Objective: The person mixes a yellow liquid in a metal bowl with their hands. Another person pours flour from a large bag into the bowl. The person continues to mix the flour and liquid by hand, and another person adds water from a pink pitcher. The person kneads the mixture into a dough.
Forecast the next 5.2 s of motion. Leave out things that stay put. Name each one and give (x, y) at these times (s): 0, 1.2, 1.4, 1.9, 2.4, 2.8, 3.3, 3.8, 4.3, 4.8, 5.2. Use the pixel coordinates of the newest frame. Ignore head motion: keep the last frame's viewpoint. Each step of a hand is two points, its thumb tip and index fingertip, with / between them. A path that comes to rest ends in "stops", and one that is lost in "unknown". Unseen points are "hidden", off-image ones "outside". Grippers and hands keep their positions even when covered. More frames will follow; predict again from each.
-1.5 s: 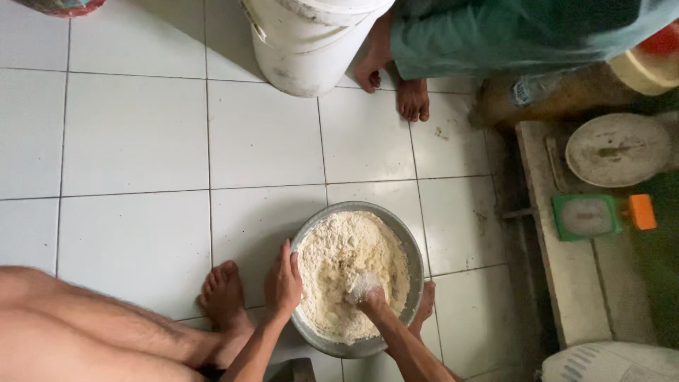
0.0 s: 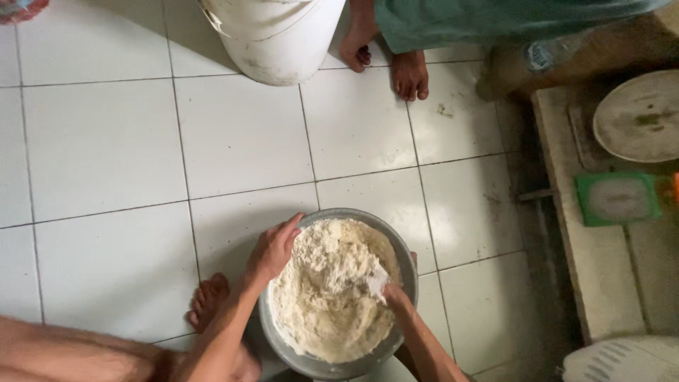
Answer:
gray round mixing bowl: (338, 294) (349, 280) (347, 282) (343, 285) (339, 286) (338, 276) (343, 271) (342, 266) (339, 273) (336, 279) (337, 280)
pale flour dough: (334, 290) (348, 269) (347, 268) (337, 279) (329, 285) (332, 269) (339, 262) (340, 255) (330, 266) (325, 275) (329, 275)
left hand: (296, 231)/(300, 212) (290, 237)/(286, 230) (287, 239)/(283, 228) (279, 246)/(278, 234) (272, 241)/(273, 228) (301, 206)/(306, 194) (271, 277)/(262, 255) (270, 254)/(267, 231) (273, 235)/(274, 213) (287, 219)/(296, 199) (324, 204)/(340, 192)
right hand: (359, 293)/(359, 277) (343, 281)/(352, 270) (346, 286)/(355, 274) (357, 265)/(366, 257) (347, 262)/(353, 252) (327, 317)/(330, 307) (343, 272)/(345, 263) (348, 283)/(350, 276) (357, 271)/(360, 267) (349, 265)/(352, 262) (325, 305)/(327, 301)

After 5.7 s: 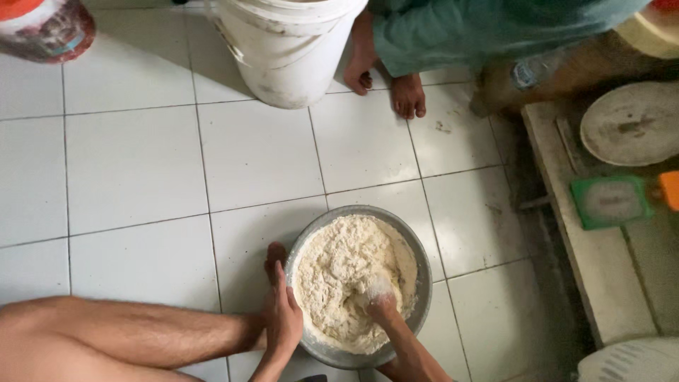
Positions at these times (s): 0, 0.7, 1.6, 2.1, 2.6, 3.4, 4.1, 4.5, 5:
gray round mixing bowl: (358, 286) (356, 282) (349, 291) (356, 286) (356, 290) (352, 284) (349, 300) stops
pale flour dough: (352, 281) (346, 285) (342, 288) (349, 281) (348, 289) (342, 290) (344, 293) (344, 295) (342, 299)
left hand: (291, 286)/(278, 260) (286, 263)/(278, 248) (321, 225)/(323, 208) (291, 264)/(282, 243) (288, 269)/(283, 250) (308, 227)/(314, 208) (306, 245)/(309, 228) (299, 250)/(300, 232) (296, 252)/(298, 234)
right hand: (360, 293)/(363, 290) (370, 273)/(372, 271) (343, 303)/(343, 301) (352, 307)/(356, 302) (369, 297)/(371, 291) (354, 342)/(347, 331) (337, 294)/(342, 290) (347, 324)/(346, 308) (343, 304)/(352, 289)

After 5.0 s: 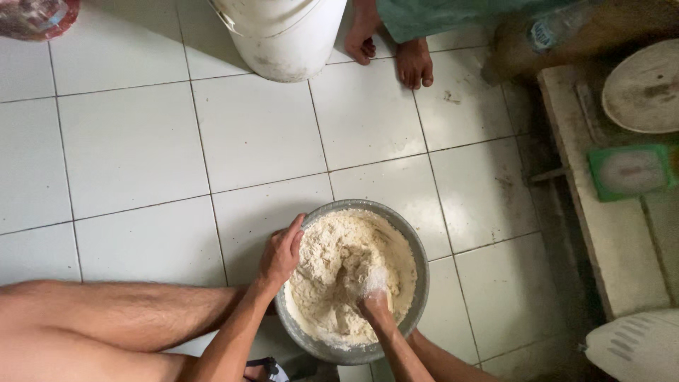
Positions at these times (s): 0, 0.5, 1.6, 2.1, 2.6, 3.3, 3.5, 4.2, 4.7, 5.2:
pale flour dough: (349, 276) (347, 283) (340, 283) (342, 277) (340, 278) (343, 276) (348, 274) (336, 281) (343, 279) (340, 267)
left hand: (301, 232)/(302, 213) (299, 233)/(301, 214) (314, 215)/(322, 196) (307, 221)/(311, 202) (304, 221)/(309, 204) (293, 235)/(289, 220) (284, 259)/(277, 238) (312, 212)/(322, 194) (361, 199)/(379, 195) (304, 211)/(297, 200)
right hand: (350, 281)/(359, 266) (371, 282)/(374, 284) (353, 327)/(351, 311) (348, 296)/(360, 274) (328, 259)/(332, 261) (353, 274)/(355, 268) (366, 290)/(364, 274) (358, 258)/(357, 249) (365, 322)/(362, 310) (347, 281)/(349, 281)

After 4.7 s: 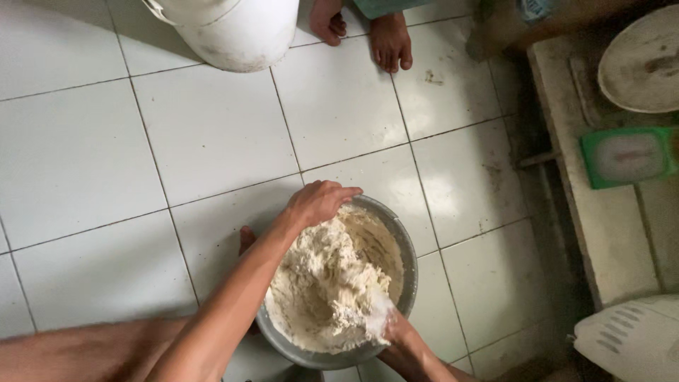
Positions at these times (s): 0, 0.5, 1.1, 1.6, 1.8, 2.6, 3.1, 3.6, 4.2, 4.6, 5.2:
gray round mixing bowl: (336, 281) (334, 271) (337, 268) (335, 273) (336, 277) (337, 268) (339, 263) (338, 262) (334, 274) stops
pale flour dough: (329, 276) (326, 262) (333, 262) (327, 266) (325, 274) (331, 264) (333, 256) (332, 260) (324, 270) (322, 273) (325, 264)
left hand: (341, 196)/(360, 190) (280, 214)/(272, 202) (267, 237)/(260, 222) (264, 241)/(260, 226) (262, 242)/(259, 230) (317, 193)/(320, 181) (285, 213)/(285, 195) (266, 241)/(258, 224) (269, 234)/(267, 216) (273, 222)/(273, 203) (321, 197)/(327, 182)
right hand: (354, 318)/(351, 306) (334, 277)/(336, 277) (350, 309)/(358, 274) (347, 254)/(357, 234) (345, 249)/(352, 231) (341, 317)/(349, 303) (338, 262)/(342, 254) (344, 292)/(350, 258) (352, 261)/(353, 248) (346, 249)/(345, 241) (328, 291)/(333, 293)

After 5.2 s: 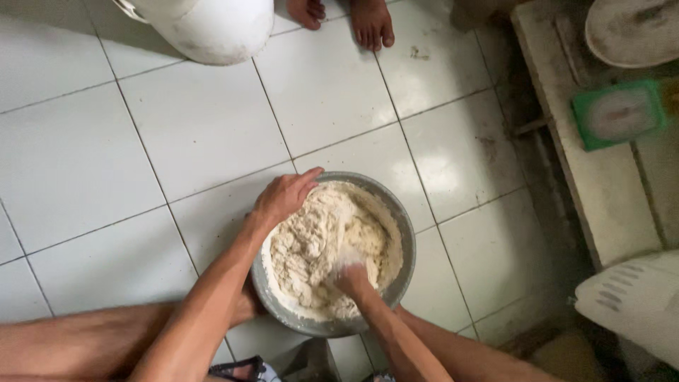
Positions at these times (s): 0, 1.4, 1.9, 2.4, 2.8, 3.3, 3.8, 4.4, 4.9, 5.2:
pale flour dough: (329, 250) (321, 252) (315, 262) (320, 257) (323, 246) (330, 246) (334, 252) (330, 254) (335, 257) (335, 248)
left hand: (316, 184)/(321, 169) (266, 214)/(260, 201) (269, 211)/(266, 198) (313, 188)/(312, 174) (267, 209)/(262, 194) (263, 227)/(255, 212) (275, 214)/(271, 196) (283, 202)/(282, 185) (285, 204)/(285, 188) (280, 206)/(277, 189)
right hand: (334, 277)/(339, 278) (341, 243)/(343, 233) (334, 236)/(335, 231) (334, 292)/(333, 287) (333, 256)/(333, 246) (350, 279)/(345, 257) (333, 254)/(339, 228) (329, 240)/(329, 233) (341, 274)/(339, 263) (335, 252)/(332, 243)

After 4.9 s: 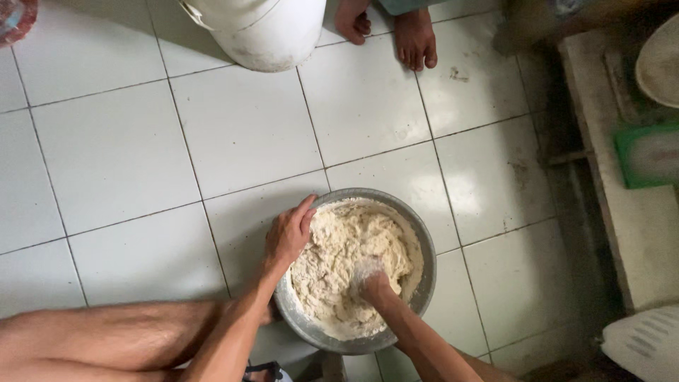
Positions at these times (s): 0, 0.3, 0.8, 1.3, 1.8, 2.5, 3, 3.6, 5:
pale flour dough: (350, 266) (352, 257) (360, 248) (361, 255) (366, 258) (362, 256) (358, 258) (356, 263) (347, 262)
left hand: (311, 210)/(312, 195) (306, 211)/(305, 194) (298, 226)/(292, 209) (302, 229)/(298, 213) (301, 230)/(298, 215) (297, 230)/(293, 214) (296, 230)/(292, 216) (300, 220)/(301, 203) (282, 229)/(283, 217)
right hand: (355, 284)/(353, 273) (351, 261)/(349, 252) (361, 267)/(359, 255) (380, 291)/(375, 274) (388, 260)/(383, 255) (407, 297)/(409, 289) (365, 268)/(371, 254) (350, 244)/(352, 235) (299, 245)/(308, 237)

